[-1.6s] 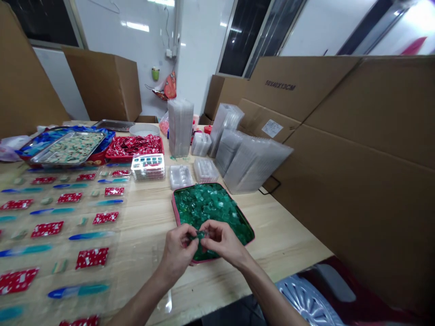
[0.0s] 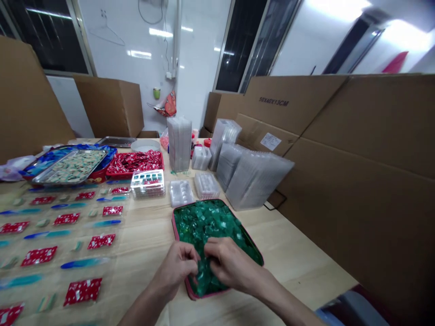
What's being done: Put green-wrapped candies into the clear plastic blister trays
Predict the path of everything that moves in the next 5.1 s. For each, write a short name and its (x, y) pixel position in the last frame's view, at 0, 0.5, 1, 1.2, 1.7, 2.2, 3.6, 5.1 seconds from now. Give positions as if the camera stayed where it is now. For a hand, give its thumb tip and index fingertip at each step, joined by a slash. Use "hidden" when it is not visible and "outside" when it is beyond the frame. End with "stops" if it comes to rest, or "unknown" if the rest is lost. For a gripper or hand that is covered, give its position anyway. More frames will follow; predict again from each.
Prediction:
green-wrapped square candy: (203, 265) (189, 252) (177, 241) (172, 237) (198, 264) (197, 259) (213, 274) (196, 267)
left hand: (192, 269)/(194, 266) (188, 254)/(182, 250) (176, 240)/(172, 242) (172, 235)/(168, 238) (196, 256)/(192, 260) (194, 253)/(188, 255) (210, 264)/(208, 266) (200, 268)/(208, 265)
right hand: (221, 258)/(216, 264) (208, 220)/(202, 214) (182, 163)/(180, 163) (182, 184)/(181, 181) (198, 265)/(200, 264) (205, 266)/(204, 261) (206, 277)/(210, 272) (213, 239)/(211, 243)

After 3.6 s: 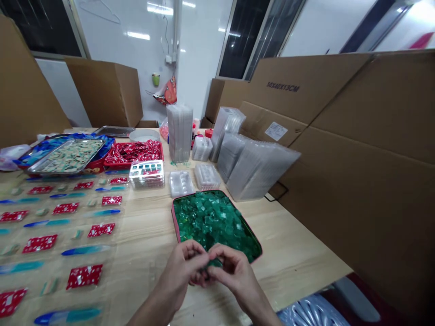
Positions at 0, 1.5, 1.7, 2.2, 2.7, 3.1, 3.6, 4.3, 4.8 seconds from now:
green-wrapped square candy: (212, 264) (195, 256) (191, 250) (201, 248) (206, 250) (198, 249) (197, 268) (201, 254) (191, 260)
left hand: (209, 254)/(207, 256) (199, 258)/(207, 255) (197, 251)/(203, 244) (203, 251)/(204, 244) (209, 257)/(206, 254) (197, 254)/(195, 245) (204, 267)/(211, 266) (209, 255)/(202, 253) (199, 263)/(191, 256)
right hand: (205, 267)/(209, 262) (213, 229)/(210, 233) (213, 228)/(210, 234) (213, 242)/(211, 252) (218, 234)/(213, 243) (210, 241)/(207, 244) (207, 215)/(204, 220) (203, 239)/(205, 249) (201, 199)/(205, 199)

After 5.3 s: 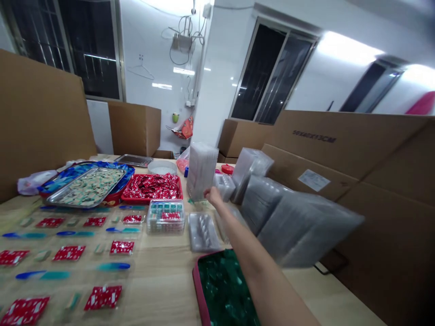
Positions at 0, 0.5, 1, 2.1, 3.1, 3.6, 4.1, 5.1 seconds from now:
right hand: (201, 190)/(203, 189) (197, 197)/(199, 198) outside outside outside (197, 193)/(199, 192) (194, 208)/(194, 210) outside

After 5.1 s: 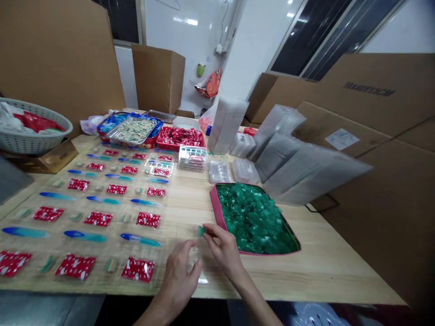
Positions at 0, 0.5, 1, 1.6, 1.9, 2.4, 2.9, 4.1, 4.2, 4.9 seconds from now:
green-wrapped square candy: hidden hidden hidden (211, 249) (206, 270) (198, 240) stops
green-wrapped square candy: hidden hidden hidden hidden hidden hidden hidden (209, 258) (208, 258) (202, 253)
left hand: (197, 260)/(198, 246) (199, 260)/(201, 246) (200, 260)/(202, 249) (211, 253)/(207, 246) (203, 269)/(204, 268) (196, 261)/(201, 257) (198, 264)/(201, 264) (207, 257)/(205, 262) (207, 257)/(204, 262) (195, 250)/(194, 253)
right hand: (204, 235)/(200, 230) (201, 230)/(195, 231) (243, 218)/(239, 218) (214, 252)/(212, 246) (210, 272)/(208, 268) (203, 241)/(197, 242) (225, 239)/(217, 239) (211, 263)/(207, 258) (211, 263)/(207, 259) (207, 255)/(201, 253)

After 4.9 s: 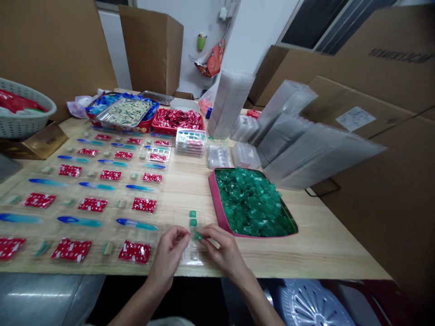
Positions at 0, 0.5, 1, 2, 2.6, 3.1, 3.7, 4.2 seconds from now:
green-wrapped square candy: hidden hidden hidden (201, 237) (194, 251) (196, 249) (182, 219) (193, 242)
left hand: (191, 234)/(190, 237) (189, 232)/(189, 235) (193, 233)/(191, 236) (210, 243)/(206, 234) (192, 254)/(193, 246) (197, 254)/(197, 245) (184, 221)/(179, 218) (208, 242)/(202, 242)
right hand: (204, 238)/(197, 237) (201, 235)/(192, 234) (249, 218)/(242, 222) (212, 241)/(217, 241) (208, 242)/(220, 244) (202, 254)/(200, 238) (220, 245)/(226, 247) (209, 244)/(214, 243)

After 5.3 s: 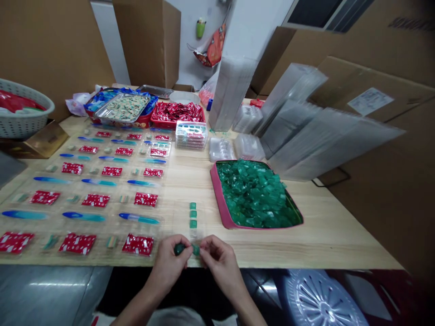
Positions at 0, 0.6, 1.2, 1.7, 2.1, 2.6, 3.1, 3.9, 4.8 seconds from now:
clear plastic blister tray: (189, 226) (189, 226) (189, 226) (189, 226) (189, 226) (189, 226) (189, 226) (190, 231) (180, 258)
green-wrapped square candy: (193, 206) (193, 206) (193, 206) (193, 206) (193, 206) (193, 206) (193, 206) (204, 210) (192, 243)
green-wrapped square candy: (193, 214) (193, 214) (193, 214) (193, 214) (193, 214) (193, 214) (193, 214) (202, 219) (189, 252)
green-wrapped square candy: (193, 224) (193, 224) (193, 224) (193, 224) (193, 224) (193, 224) (193, 224) (199, 228) (186, 261)
green-wrapped square candy: (196, 250) (194, 233) (196, 231) (197, 230) (197, 230) (197, 230) (197, 230) (198, 234) (196, 261)
green-wrapped square candy: (179, 248) (184, 242) (189, 236) (198, 244) (200, 241) (200, 246) (199, 241) hidden (195, 272)
left hand: (193, 247)/(191, 250) (189, 234)/(193, 236) (188, 235)/(192, 225) (197, 239)/(194, 238) (201, 240)/(195, 236) (196, 245)/(198, 245) (194, 239)/(201, 242) (185, 265)/(192, 258) (185, 283)/(191, 278)
right hand: (198, 248)/(201, 252) (198, 234)/(189, 233) (196, 239)/(188, 231) (199, 242)/(194, 237) (204, 241)/(199, 235) (203, 243)/(200, 245) (207, 239)/(198, 242) (197, 246)/(189, 247) (217, 246)/(203, 235)

